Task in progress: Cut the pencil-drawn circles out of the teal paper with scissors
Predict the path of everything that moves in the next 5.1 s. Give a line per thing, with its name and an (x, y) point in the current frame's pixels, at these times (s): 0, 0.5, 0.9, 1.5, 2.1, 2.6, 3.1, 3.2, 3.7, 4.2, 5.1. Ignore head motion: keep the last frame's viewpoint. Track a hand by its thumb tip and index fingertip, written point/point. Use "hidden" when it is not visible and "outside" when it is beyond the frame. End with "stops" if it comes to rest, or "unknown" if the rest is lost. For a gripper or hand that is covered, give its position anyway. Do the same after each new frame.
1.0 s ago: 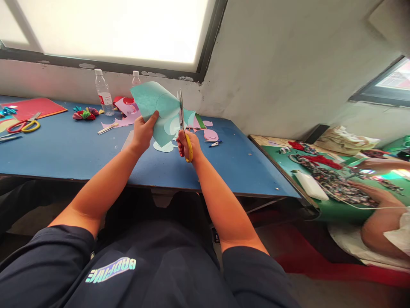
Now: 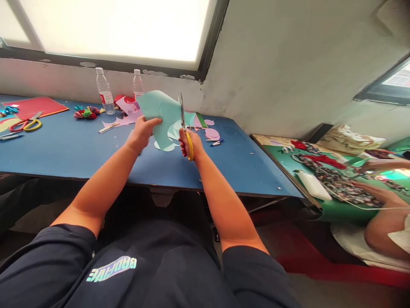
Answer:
teal paper sheet with drawn circles: (163, 110) (159, 113) (155, 113) (149, 123) (150, 119) (151, 121) (152, 122) (154, 121) (168, 108) (165, 105) (163, 101)
scissors with red and yellow handles: (184, 130) (181, 131) (178, 133) (175, 137) (174, 138) (175, 137) (177, 135) (179, 133) (187, 128) stops
left hand: (164, 118)/(160, 116) (159, 110)/(154, 110) (154, 109)/(149, 110) (119, 90)/(140, 100) (120, 91)/(147, 96) unknown
right hand: (177, 125)/(181, 141) (174, 126)/(178, 141) (175, 129)/(176, 144) (170, 134)/(175, 148) (167, 135)/(174, 149) (171, 132)/(174, 148) (175, 125)/(175, 145) (178, 122)/(175, 143) (185, 117)/(180, 137) (178, 123)/(179, 139) (179, 126)/(179, 138)

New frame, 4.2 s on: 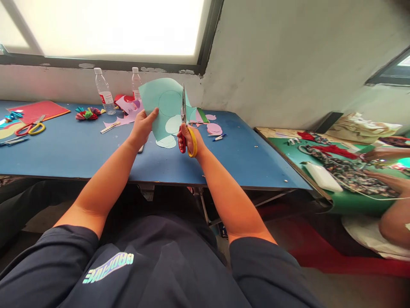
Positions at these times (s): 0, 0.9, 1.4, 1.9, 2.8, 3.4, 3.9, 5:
teal paper sheet with drawn circles: (165, 102) (162, 97) (162, 97) (162, 96) (160, 94) stops
left hand: (161, 106)/(160, 110) (162, 106)/(152, 122) (162, 104)/(151, 121) (159, 103)/(149, 120) (154, 100)/(147, 120) (151, 98)/(146, 117) (147, 96)/(142, 117) (152, 98)/(142, 117)

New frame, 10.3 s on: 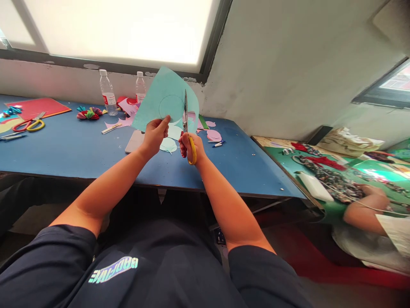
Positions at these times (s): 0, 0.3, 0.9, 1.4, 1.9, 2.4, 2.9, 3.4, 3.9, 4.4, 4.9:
left hand: (171, 113)/(163, 131) (171, 112)/(162, 130) (170, 110)/(159, 128) (169, 109)/(158, 127) (166, 107)/(155, 125) (164, 105)/(154, 124) (170, 110)/(158, 128) (171, 114)/(158, 130) (173, 116)/(158, 129) (172, 116)/(157, 129) (171, 115)/(160, 131)
right hand: (183, 131)/(180, 143) (182, 131)/(180, 143) (182, 131)/(180, 143) (181, 131)/(180, 144) (181, 132)/(180, 144) (179, 132)/(180, 145) (174, 133)/(179, 146) stops

